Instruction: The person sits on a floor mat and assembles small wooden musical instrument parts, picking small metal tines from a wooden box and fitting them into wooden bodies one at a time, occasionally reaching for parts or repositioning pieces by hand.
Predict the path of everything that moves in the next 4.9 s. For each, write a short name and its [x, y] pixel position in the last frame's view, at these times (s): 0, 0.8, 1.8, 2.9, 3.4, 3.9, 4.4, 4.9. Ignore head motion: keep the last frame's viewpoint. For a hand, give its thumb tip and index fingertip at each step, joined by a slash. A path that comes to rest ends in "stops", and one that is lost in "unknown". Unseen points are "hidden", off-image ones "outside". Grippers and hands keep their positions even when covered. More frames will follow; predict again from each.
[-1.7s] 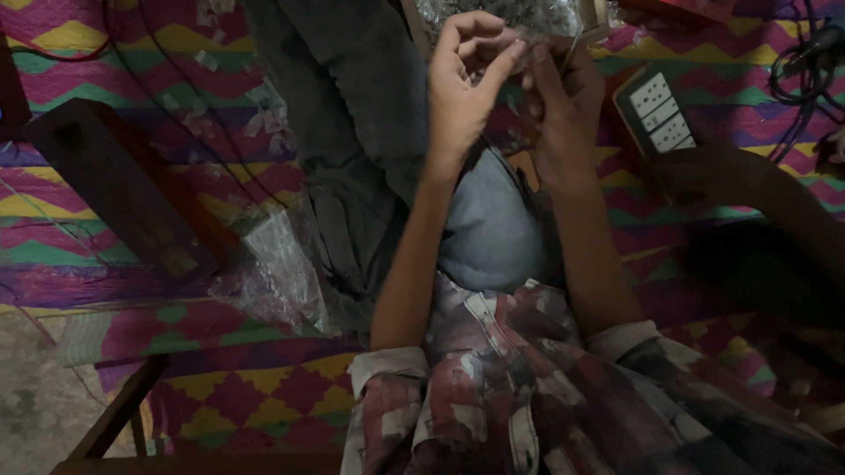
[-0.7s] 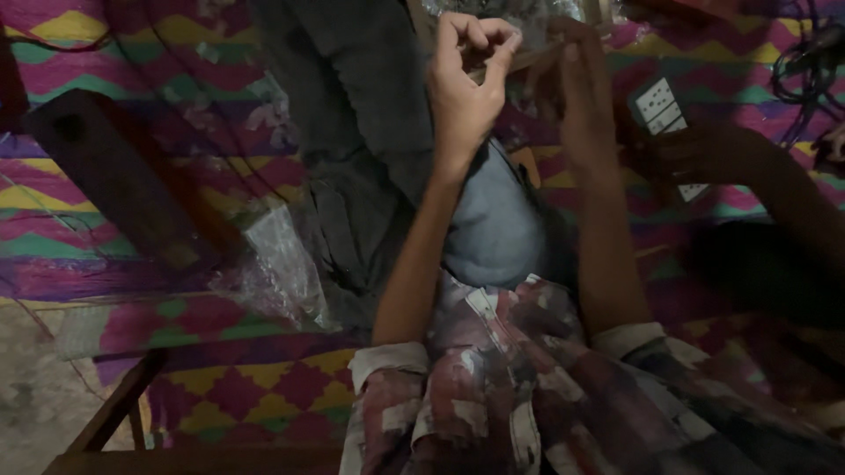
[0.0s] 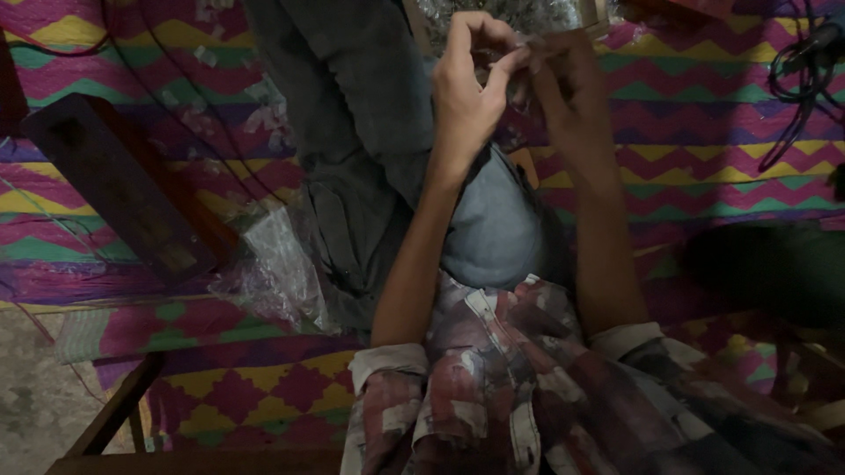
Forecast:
small metal part in clear wrapper: [527, 46] [542, 42] [534, 44] [528, 45] [529, 46] [509, 43] [507, 44] [520, 43]
left hand: [517, 46]/[497, 37] [519, 65]/[531, 37] [522, 52]/[522, 45] [519, 51]/[522, 46] [521, 60]/[525, 50] [502, 54]/[506, 40] [500, 52]/[507, 47] [512, 53]/[511, 47]
right hand: [537, 62]/[536, 53] [558, 43]/[557, 38] [544, 51]/[552, 56] [547, 59]/[539, 62] [550, 56]/[542, 63] [527, 74]/[523, 76] [525, 78]/[511, 83] [540, 56]/[547, 37]

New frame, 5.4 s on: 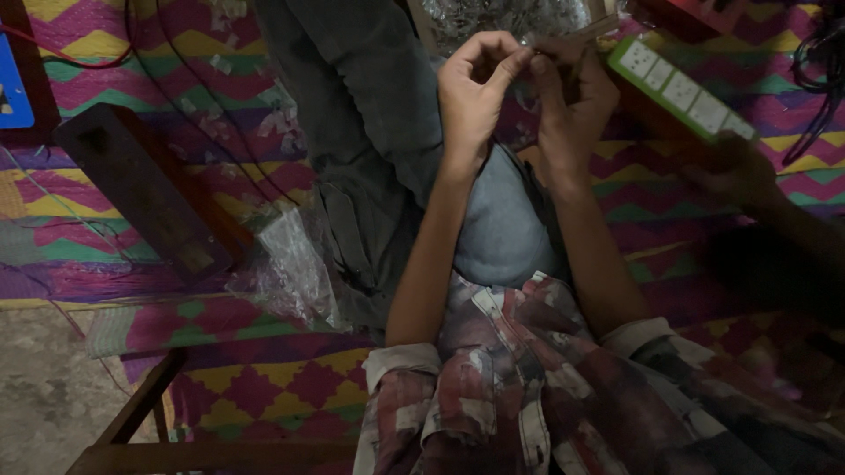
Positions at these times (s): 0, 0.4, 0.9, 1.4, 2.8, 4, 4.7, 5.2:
small yellow-handled screwdriver: hidden hidden hidden hidden hidden [555, 66] [589, 59] [570, 50]
small metal part in clear wrapper: [531, 46] [537, 49] [507, 19] [532, 44] hidden hidden hidden hidden
small metal part in clear wrapper: hidden hidden hidden hidden hidden [509, 55] [549, 39] [542, 53]
left hand: [524, 53]/[521, 53] [528, 56]/[526, 54] [507, 35]/[505, 39] [520, 58]/[523, 42] [507, 45]/[501, 33] [497, 41]/[499, 40] [492, 36]/[496, 33] [525, 45]/[531, 24]
right hand: [539, 57]/[537, 46] [570, 53]/[565, 47] [602, 8]/outside [549, 50]/[549, 51] outside/[545, 2] [512, 73]/[515, 67] [548, 55]/[554, 60] [557, 54]/[558, 65]

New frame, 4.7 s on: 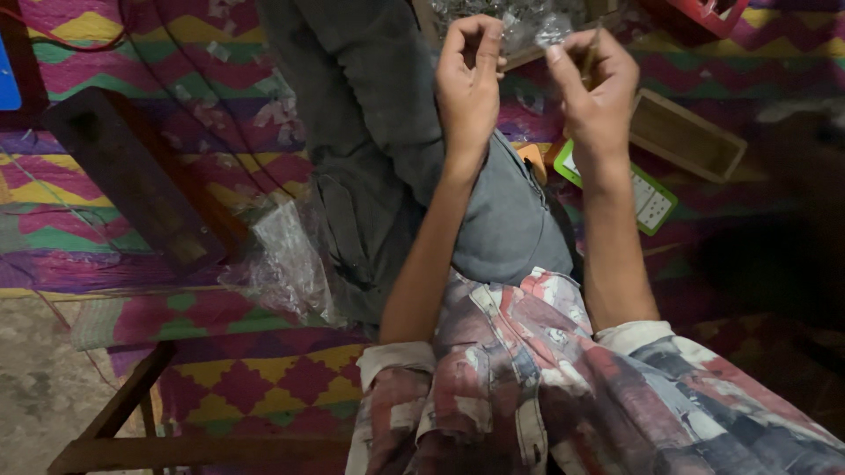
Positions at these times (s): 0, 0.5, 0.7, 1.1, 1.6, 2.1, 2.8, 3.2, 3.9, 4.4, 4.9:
small yellow-handled screwdriver: [591, 57] [572, 48] [573, 56] [577, 64] [573, 68] hidden hidden hidden hidden hidden [574, 66]
small metal part in clear wrapper: [552, 36] [545, 50] [551, 52] [538, 47] [543, 46] [530, 45] [538, 52] [543, 55] [546, 81] [538, 60] [538, 57]
left hand: [495, 31]/[499, 29] [528, 41]/[534, 20] [538, 53]/[543, 44] [525, 50]/[527, 43] [535, 54]/[535, 47] [518, 44]/[514, 40] [524, 59]/[531, 39] [529, 46]/[533, 43] [534, 79]/[539, 67] [523, 59]/[526, 49] [525, 62]/[523, 55]
right hand: [550, 52]/[557, 58] [559, 51]/[561, 62] [553, 49]/[553, 68] [533, 55]/[539, 48] [542, 54]/[543, 54] [540, 65]/[538, 43] [544, 58]/[547, 59] [578, 34]/[572, 18] [622, 14]/[625, 24] [603, 64]/[633, 26] [539, 60]/[535, 52]

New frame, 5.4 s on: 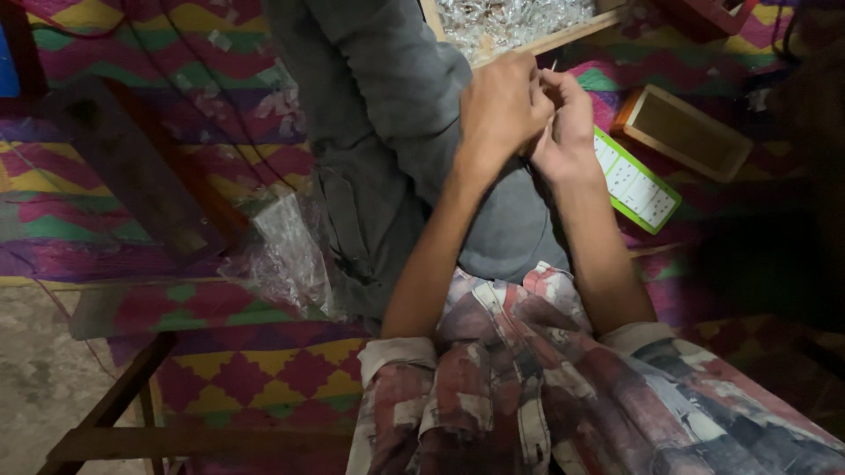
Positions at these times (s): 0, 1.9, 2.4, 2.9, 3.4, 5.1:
small yellow-handled screwdriver: [551, 71] hidden [589, 55] hidden hidden [564, 76]
left hand: [538, 85]/[528, 80] [539, 51]/[519, 58] [521, 40]/outside [533, 103]/[544, 94] [540, 135]/[540, 127] [510, 67]/[523, 72]
right hand: [547, 73]/[530, 73] outside/[585, 2] [566, 38]/[551, 36] [492, 38]/[494, 11] [463, 21]/[476, 10] [527, 66]/[532, 64]

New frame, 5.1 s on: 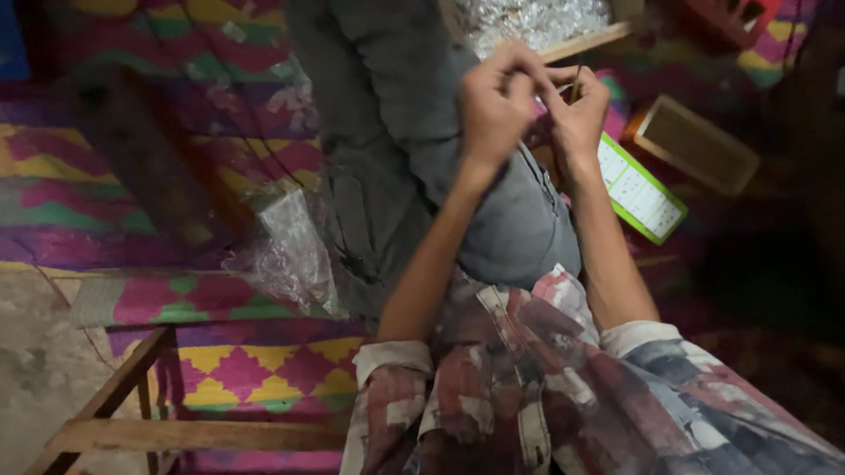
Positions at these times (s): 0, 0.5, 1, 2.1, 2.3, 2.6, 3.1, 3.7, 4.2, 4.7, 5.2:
small yellow-handled screwdriver: [576, 83] hidden hidden [602, 70] [601, 70] [596, 74] [599, 70] hidden hidden hidden hidden
wooden box of small wrapped parts: [531, 17] [538, 16] [557, 12] stops
small metal part in clear wrapper: hidden hidden hidden [543, 48] [541, 50] [542, 67] [559, 59] [547, 71] [551, 73] [559, 65] [549, 57]
left hand: [524, 73]/[536, 79] [499, 77]/[510, 78] [501, 74]/[513, 80] [534, 52]/[530, 47] [531, 56]/[528, 50] [534, 76]/[532, 65] [553, 67]/[544, 55] [521, 56]/[531, 51] [522, 75]/[543, 62] [532, 74]/[550, 60] [529, 66]/[536, 47]

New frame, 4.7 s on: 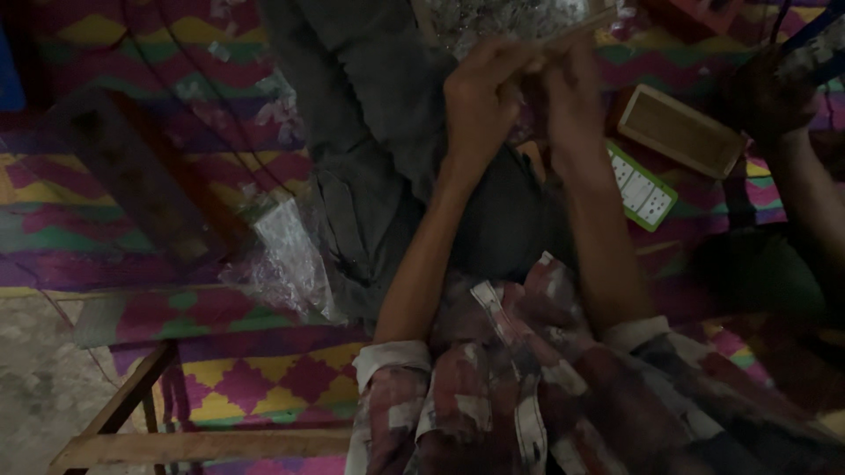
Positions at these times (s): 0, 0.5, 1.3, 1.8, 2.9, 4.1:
small metal part in clear wrapper: [537, 59] [526, 52] [517, 67] [505, 69] [527, 61] [530, 60]
left hand: [512, 70]/[527, 55] [506, 62]/[512, 43] [508, 62]/[512, 55] [497, 61]/[499, 51] [519, 60]/[511, 60] [528, 60]/[515, 68]
right hand: [552, 49]/[546, 56] [556, 56]/[537, 51] [529, 74]/[532, 72] [504, 87]/[512, 86] [531, 66]/[530, 60] outside

